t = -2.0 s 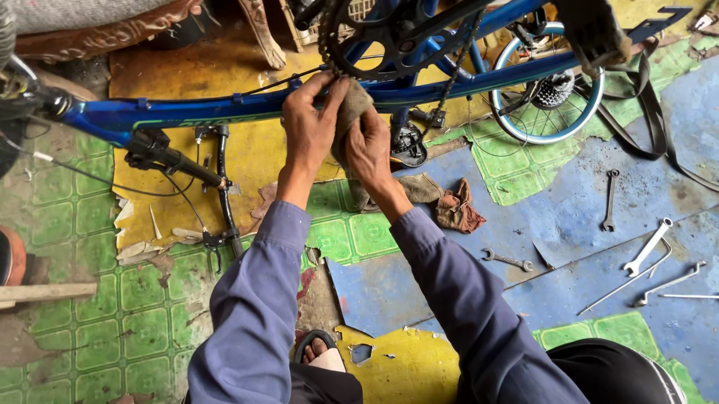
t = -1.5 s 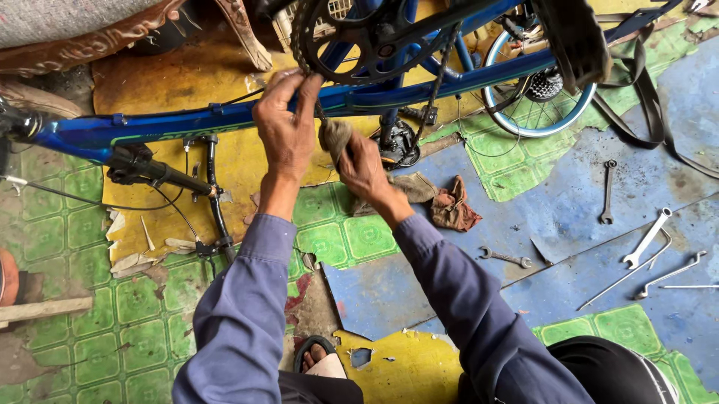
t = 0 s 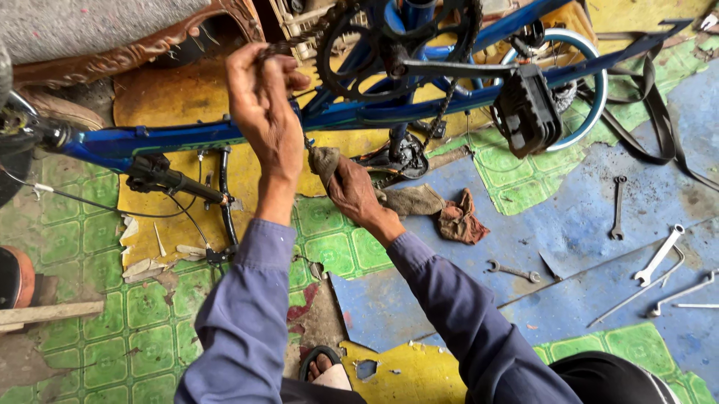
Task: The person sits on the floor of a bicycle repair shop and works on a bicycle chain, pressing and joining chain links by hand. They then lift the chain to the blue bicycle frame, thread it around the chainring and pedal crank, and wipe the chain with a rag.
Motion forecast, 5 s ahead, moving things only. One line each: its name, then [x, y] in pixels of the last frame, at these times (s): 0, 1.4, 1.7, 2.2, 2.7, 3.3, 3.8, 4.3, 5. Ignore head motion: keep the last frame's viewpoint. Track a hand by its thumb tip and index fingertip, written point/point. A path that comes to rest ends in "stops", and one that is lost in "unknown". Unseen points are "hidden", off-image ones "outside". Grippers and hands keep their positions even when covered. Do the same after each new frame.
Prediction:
olive-brown rag: [326, 164] [334, 193] [330, 181] [345, 189] [348, 203] [351, 203] [372, 212] [384, 216] [340, 271]
bicycle chain: [299, 118] [317, 132] [318, 129] [327, 136] [326, 144] [325, 139] [315, 123] [326, 107] [327, 99]
left hand: [277, 68]/[276, 57] [317, 59]/[320, 51] [323, 91]/[325, 82] [326, 85]/[327, 77] [325, 89]/[328, 90] [314, 70]/[322, 63] [315, 65]/[322, 63] [321, 78]/[323, 77] [313, 62]/[314, 55]
right hand: [323, 166]/[321, 163] [332, 196]/[322, 190] [329, 185]/[318, 180] [338, 194]/[329, 180] [342, 211]/[335, 194] [342, 211]/[337, 193] [376, 201]/[374, 194] [400, 205]/[421, 178] [375, 244]/[363, 233]

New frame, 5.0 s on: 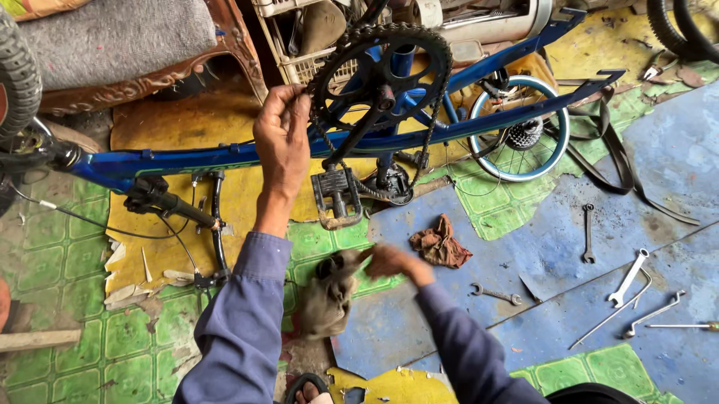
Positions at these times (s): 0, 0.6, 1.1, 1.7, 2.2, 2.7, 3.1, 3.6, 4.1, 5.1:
bicycle chain: [319, 129] [322, 140] [345, 175] [321, 148] [336, 146] [330, 162] [330, 162] [407, 162] [376, 198] [382, 202]
black chainring with crank and pedal: [382, 99] [384, 96] [383, 100] [382, 96] [386, 97] [380, 99] [380, 99] [367, 103] [373, 103] [407, 74]
left hand: [308, 97]/[308, 91] [320, 68]/[327, 67] [321, 65]/[327, 64] [330, 91]/[331, 79] [317, 110]/[318, 100] [325, 134]/[312, 134] [348, 174]/[307, 170] [348, 192]/[335, 185] [319, 190]/[313, 186] [401, 26]/[413, 26]
right hand: [363, 268]/[351, 257] [407, 27]/[395, 10] unknown

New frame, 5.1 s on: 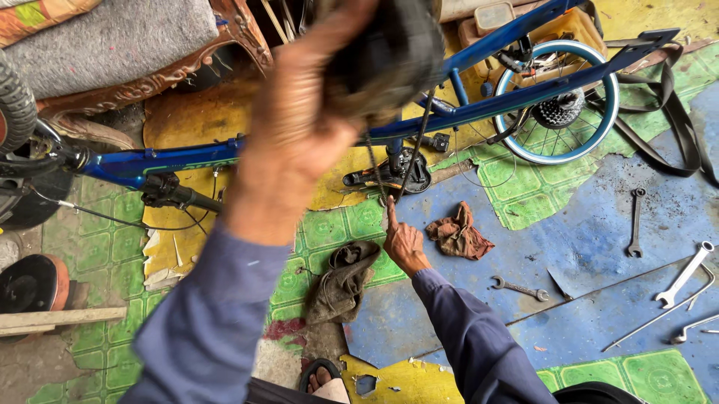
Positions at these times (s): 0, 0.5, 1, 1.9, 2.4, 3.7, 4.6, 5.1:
bicycle chain: [390, 193] [377, 169] [373, 162] [383, 166] [392, 164] [392, 181] [414, 177] [412, 185]
black chainring with crank and pedal: [376, 62] [358, 90] [363, 91] [367, 86] stops
left hand: [359, 6]/[384, 3] [484, 133]/[476, 131] [522, 71]/[516, 71] [343, 140]/[339, 139] [405, 163]/[409, 161] [390, 165]/[398, 168] [394, 175]/[397, 177] [396, 198]/[392, 200]
right hand: [389, 230]/[392, 184] [385, 242]/[392, 234] [388, 242]/[390, 230] [392, 169]/[387, 166] [416, 169]/[414, 160] [397, 181]/[398, 178] [420, 187]/[420, 194] [420, 196]/[422, 205]

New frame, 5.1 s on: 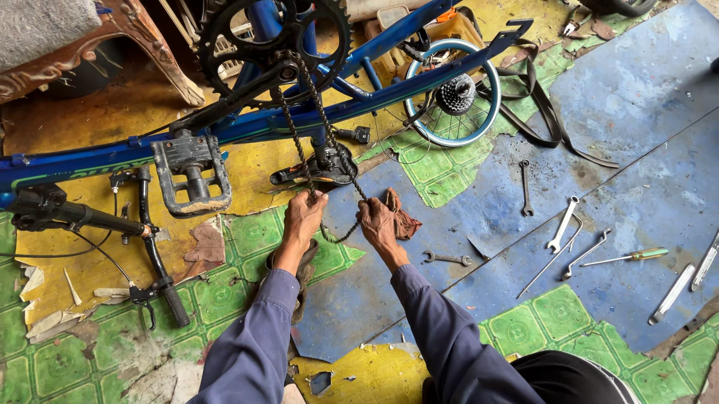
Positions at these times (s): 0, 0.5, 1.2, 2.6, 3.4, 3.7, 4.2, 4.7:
olive-brown rag: [303, 267] [303, 267] [260, 278] [284, 269] [299, 229] [310, 282] [307, 218] [314, 212]
bicycle chain: [340, 163] [336, 165] [309, 151] stops
left hand: [327, 191]/[323, 194] [318, 194]/[317, 201] [266, 215]/[275, 221] [255, 187]/[290, 185] [226, 199]/[277, 193] [272, 204]/[296, 209] [275, 193]/[296, 190] [291, 183]/[326, 186]
right hand: [350, 183]/[352, 192] [349, 182]/[359, 174] [282, 236]/[292, 233] [273, 227]/[272, 207] [269, 237]/[270, 214] [272, 216]/[262, 194] [277, 231]/[267, 205] [297, 211]/[302, 179]

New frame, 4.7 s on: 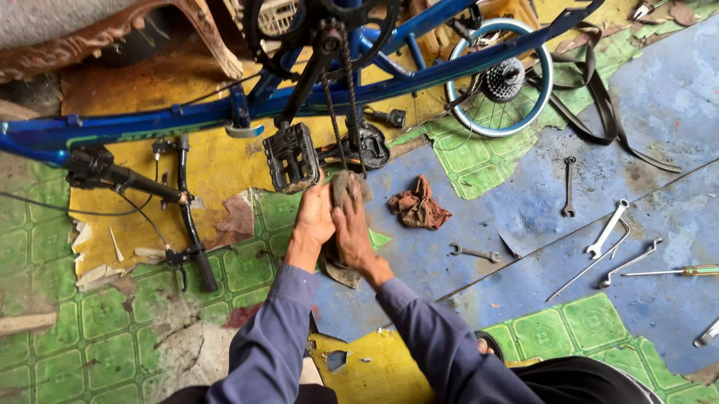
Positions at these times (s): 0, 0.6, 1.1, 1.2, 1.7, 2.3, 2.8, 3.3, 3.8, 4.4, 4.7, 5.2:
olive-brown rag: [346, 193] [369, 179] [352, 167] [348, 179] [349, 168] [344, 162] [343, 177] [347, 164] [343, 167] [371, 187] [372, 195] [367, 196]
bicycle chain: [351, 112] [344, 103] [337, 92] [337, 94] [337, 102] [339, 100] [340, 100] [342, 108] [342, 101] [350, 109] [353, 114] [349, 135]
left hand: [322, 163]/[356, 168] [338, 144]/[326, 123] [338, 145]/[332, 127] [331, 144]/[329, 128] [329, 141]/[331, 132] [326, 141]/[328, 130] [323, 140]/[328, 126] [325, 147]/[327, 132] [325, 153]/[323, 139] [329, 158]/[334, 151] [335, 172]/[339, 167] [326, 187]/[338, 201]
right hand: [327, 191]/[334, 159] [391, 139]/[376, 125] [330, 117]/[338, 109] [327, 114]/[335, 113] [360, 125]/[344, 113] [334, 105]/[330, 104] [318, 114]/[322, 104] [336, 128]/[337, 119] [318, 121]/[320, 110] [326, 156]/[330, 145] [324, 174]/[327, 166] [340, 179]/[340, 180]

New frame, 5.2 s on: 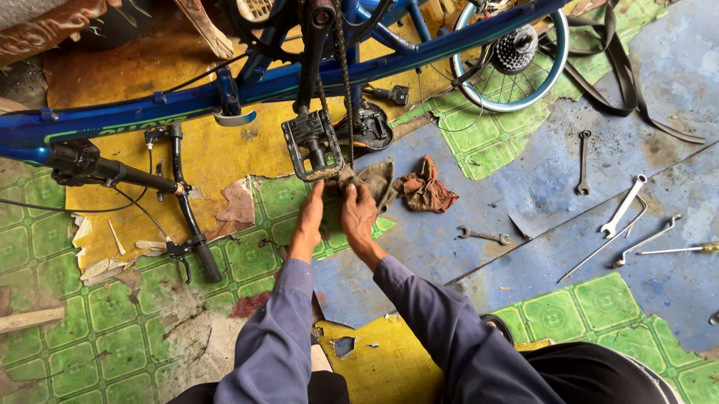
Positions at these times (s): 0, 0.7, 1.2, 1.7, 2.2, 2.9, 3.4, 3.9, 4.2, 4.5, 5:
olive-brown rag: [371, 183] [331, 196] [327, 205] [303, 212] [274, 217] stops
reddish-orange rag: [427, 189] [427, 189] [427, 189] [415, 188] [377, 174] [369, 176] [365, 178] [348, 192] [346, 199] [354, 188] [358, 189]
left hand: [328, 173]/[341, 186] [283, 168]/[294, 196] [317, 175]/[324, 187] [281, 175]/[259, 175] [347, 169]/[354, 179] [355, 180]/[354, 176] [350, 169]/[353, 175] [321, 164]/[330, 153] [325, 167]/[336, 162] [328, 167]/[338, 170] [327, 198]/[323, 194]
right hand: [342, 164]/[341, 165] [293, 207]/[293, 183] [318, 184]/[322, 176] [412, 175]/[424, 168] [390, 167]/[378, 164] [389, 139]/[368, 141] [381, 155]/[363, 148] [369, 168]/[367, 149] [350, 178]/[347, 172] [370, 155]/[360, 165] [383, 152]/[369, 156]

